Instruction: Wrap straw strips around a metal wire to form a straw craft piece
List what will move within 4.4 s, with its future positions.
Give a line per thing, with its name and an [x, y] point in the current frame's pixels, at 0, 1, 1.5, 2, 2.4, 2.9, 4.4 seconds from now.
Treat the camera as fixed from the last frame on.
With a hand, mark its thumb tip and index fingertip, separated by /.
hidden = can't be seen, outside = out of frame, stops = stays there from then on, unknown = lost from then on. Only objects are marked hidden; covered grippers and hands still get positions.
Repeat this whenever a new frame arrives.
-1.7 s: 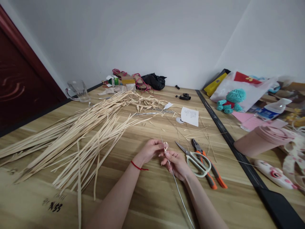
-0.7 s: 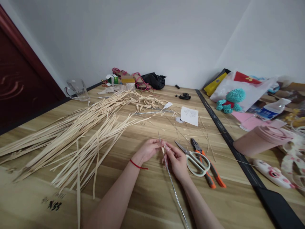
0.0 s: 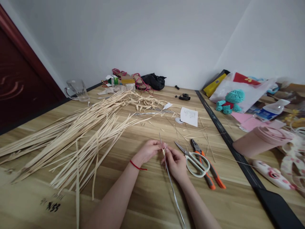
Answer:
thin metal wire: [170, 177] [167, 176] [163, 176] [159, 177] [158, 177] [160, 175] [153, 171]
short coiled straw strip: [164, 150] [160, 147] [158, 147] [159, 150] [157, 149] [161, 149] [165, 149]
left hand: [166, 144]/[165, 148] [161, 138]/[161, 141] [159, 135]/[157, 139] [162, 138]/[160, 142] [159, 136]/[158, 141] [159, 136]/[162, 142] [167, 142]/[164, 152]
right hand: [166, 150]/[162, 146] [165, 150]/[162, 149] [166, 151]/[163, 150] [163, 150]/[163, 157] [162, 152]/[163, 160] [167, 149]/[164, 155] [168, 147]/[167, 154]

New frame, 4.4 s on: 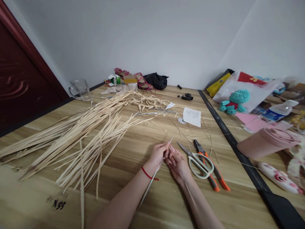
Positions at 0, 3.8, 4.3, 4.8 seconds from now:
thin metal wire: [156, 172] [154, 167] [154, 168] [159, 164]
short coiled straw strip: [168, 149] [166, 145] [166, 145] [169, 143]
left hand: [170, 143]/[168, 153] [166, 138]/[167, 142] [166, 138]/[167, 142] [169, 134]/[172, 139]

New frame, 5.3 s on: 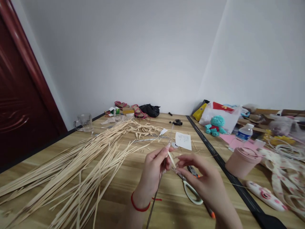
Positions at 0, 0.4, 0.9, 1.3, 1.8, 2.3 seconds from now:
thin metal wire: [160, 181] [165, 175] [164, 178] [163, 179] [162, 177] [176, 169]
short coiled straw strip: [171, 159] [174, 159] [175, 160] [173, 158] [171, 157] [184, 160]
left hand: [170, 148]/[174, 150] [172, 149]/[176, 153] [172, 150]/[176, 156] [172, 150]/[177, 153] [171, 149]/[178, 154] [186, 168]/[193, 160]
right hand: [178, 170]/[177, 161] [177, 168]/[174, 163] [177, 168]/[172, 155] [177, 165]/[171, 163] [178, 164]/[174, 164] [192, 158]/[194, 156]

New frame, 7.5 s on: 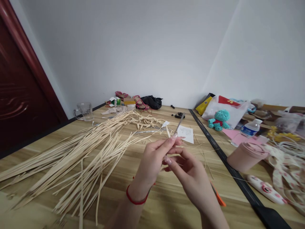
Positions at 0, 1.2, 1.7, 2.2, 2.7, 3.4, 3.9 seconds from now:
thin metal wire: [171, 143] [164, 160] [166, 160] [169, 160] [177, 165] [176, 164] [174, 166]
short coiled straw strip: [169, 134] [166, 142] [167, 144] [170, 145] [181, 150] [180, 148] [178, 147]
left hand: [175, 140]/[181, 142] [168, 137]/[172, 143] [170, 139]/[175, 142] [172, 140]/[176, 144] [182, 143]/[183, 153] [178, 140]/[183, 148] [176, 139]/[179, 148]

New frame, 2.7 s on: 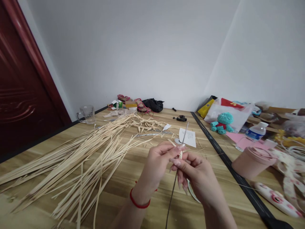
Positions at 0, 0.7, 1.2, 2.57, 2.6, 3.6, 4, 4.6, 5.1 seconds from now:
thin metal wire: [177, 170] [175, 169] [174, 171] [169, 168] [168, 168] [168, 169] [171, 169] [173, 168] [167, 167]
short coiled straw strip: [181, 155] [180, 152] [177, 151] [174, 150] [174, 150] [173, 150] [177, 147] [178, 149] [178, 153]
left hand: [181, 147]/[183, 157] [177, 144]/[183, 152] [176, 143]/[178, 152] [175, 143]/[180, 149] [175, 144]/[179, 150] [172, 145]/[175, 148] [176, 148]/[176, 153] [170, 143]/[174, 143] [183, 161]/[184, 146]
right hand: [174, 160]/[175, 169] [175, 156]/[173, 166] [173, 155]/[172, 169] [175, 154]/[170, 160] [174, 154]/[170, 159] [176, 150]/[172, 149] [175, 151]/[175, 148] [179, 150]/[178, 147] [180, 149]/[178, 150]

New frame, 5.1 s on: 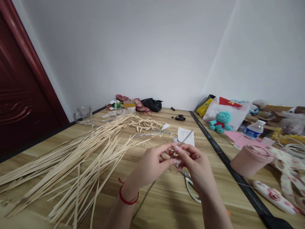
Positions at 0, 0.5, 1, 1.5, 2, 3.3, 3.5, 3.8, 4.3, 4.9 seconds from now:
thin metal wire: [164, 167] [166, 156] [167, 155] [169, 158] [170, 158] [175, 159] stops
short coiled straw strip: [175, 153] [175, 151] [173, 147] [177, 149] [177, 151] [181, 157] [180, 158] [181, 159] stops
left hand: [180, 161]/[181, 146] [170, 152]/[177, 143] [170, 152]/[174, 136] [174, 156]/[180, 144] [175, 157]/[180, 145] [177, 161]/[187, 150] [176, 161]/[186, 150] [176, 162]/[186, 153] [174, 161]/[186, 155] [173, 163]/[187, 156]
right hand: [177, 149]/[175, 150] [182, 146]/[178, 147] [184, 148]/[179, 145] [183, 159]/[178, 149] [182, 162]/[179, 149] [183, 157]/[182, 152] [183, 157]/[183, 153] [184, 160]/[183, 157] [181, 163]/[181, 160] [180, 162]/[180, 162]

